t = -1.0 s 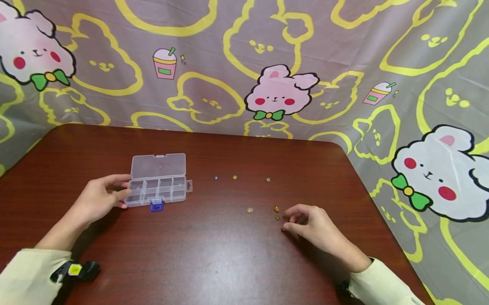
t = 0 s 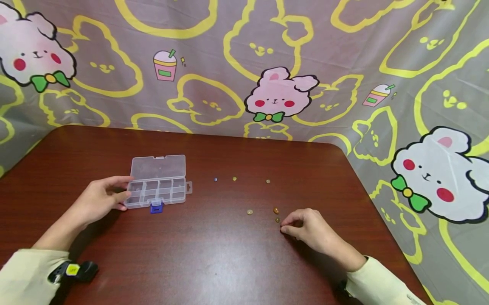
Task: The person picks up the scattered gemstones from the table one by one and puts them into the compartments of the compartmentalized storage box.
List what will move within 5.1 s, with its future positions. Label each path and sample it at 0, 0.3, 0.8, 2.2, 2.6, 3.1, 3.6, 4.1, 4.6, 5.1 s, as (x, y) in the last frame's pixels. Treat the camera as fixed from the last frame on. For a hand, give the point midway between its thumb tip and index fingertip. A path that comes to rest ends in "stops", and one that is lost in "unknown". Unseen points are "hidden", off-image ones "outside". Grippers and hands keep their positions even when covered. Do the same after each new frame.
small amber gemstone: (281, 228) (281, 228) (280, 226) (239, 198) (227, 191) (208, 187) (194, 183) (184, 180) (171, 181) (156, 184)
right hand: (282, 230) (281, 231) (281, 230) (240, 200) (228, 194) (208, 189) (194, 185) (183, 182) (170, 184) (155, 185)

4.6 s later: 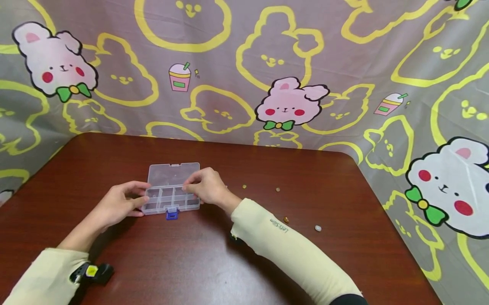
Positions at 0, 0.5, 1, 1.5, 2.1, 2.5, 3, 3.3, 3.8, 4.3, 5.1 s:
small amber gemstone: (183, 187) (169, 190) (155, 192) (152, 192) hidden hidden hidden hidden hidden hidden hidden
right hand: (182, 190) (168, 191) (154, 193) (151, 192) (153, 193) (170, 193) (213, 200) (238, 210) (269, 222) (283, 227) (288, 219)

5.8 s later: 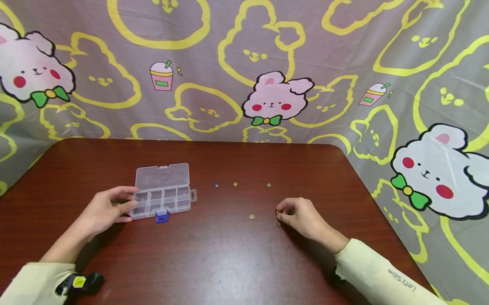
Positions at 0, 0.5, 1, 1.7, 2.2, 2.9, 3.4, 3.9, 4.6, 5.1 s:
orange amber gemstone: (277, 212) (277, 212) (275, 212) (263, 211) (249, 208) (229, 205) (218, 203) (206, 200) (192, 195) (183, 190)
right hand: (278, 215) (277, 215) (276, 215) (263, 214) (249, 211) (229, 206) (217, 204) (207, 201) (192, 195) (182, 192)

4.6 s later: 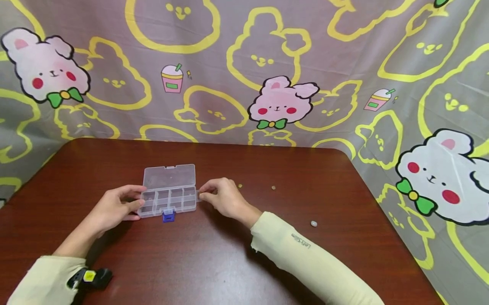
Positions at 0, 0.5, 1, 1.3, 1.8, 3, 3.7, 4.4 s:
orange amber gemstone: (199, 194) (189, 189) (174, 190) (168, 191) (160, 192) hidden hidden hidden
right hand: (199, 195) (188, 191) (172, 192) (165, 191) (159, 193) (161, 193) (185, 197) (231, 215)

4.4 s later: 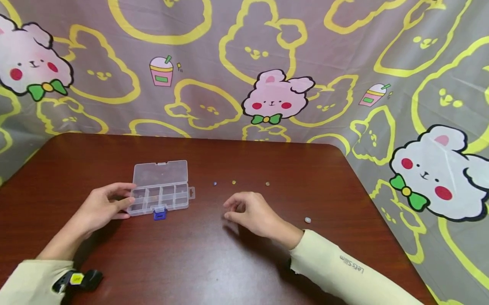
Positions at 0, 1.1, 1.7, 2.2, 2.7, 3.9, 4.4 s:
olive brown gemstone: (277, 223) (277, 223) (277, 223) (277, 222) (277, 223) (263, 224) (247, 217)
right hand: (224, 213) (277, 226) (277, 225) (277, 225) (278, 226) (265, 226) (248, 219)

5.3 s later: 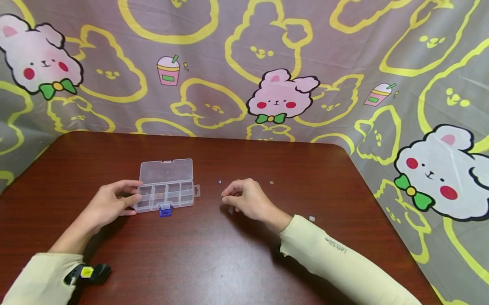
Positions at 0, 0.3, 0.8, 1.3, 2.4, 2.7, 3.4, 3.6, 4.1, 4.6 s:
olive brown gemstone: (222, 198) (216, 191) (202, 186) (190, 183) (175, 184) (174, 185) (174, 184) (171, 189) stops
right hand: (222, 200) (215, 193) (202, 187) (189, 185) (173, 185) (172, 185) (173, 185) (179, 184) (200, 186) (223, 194)

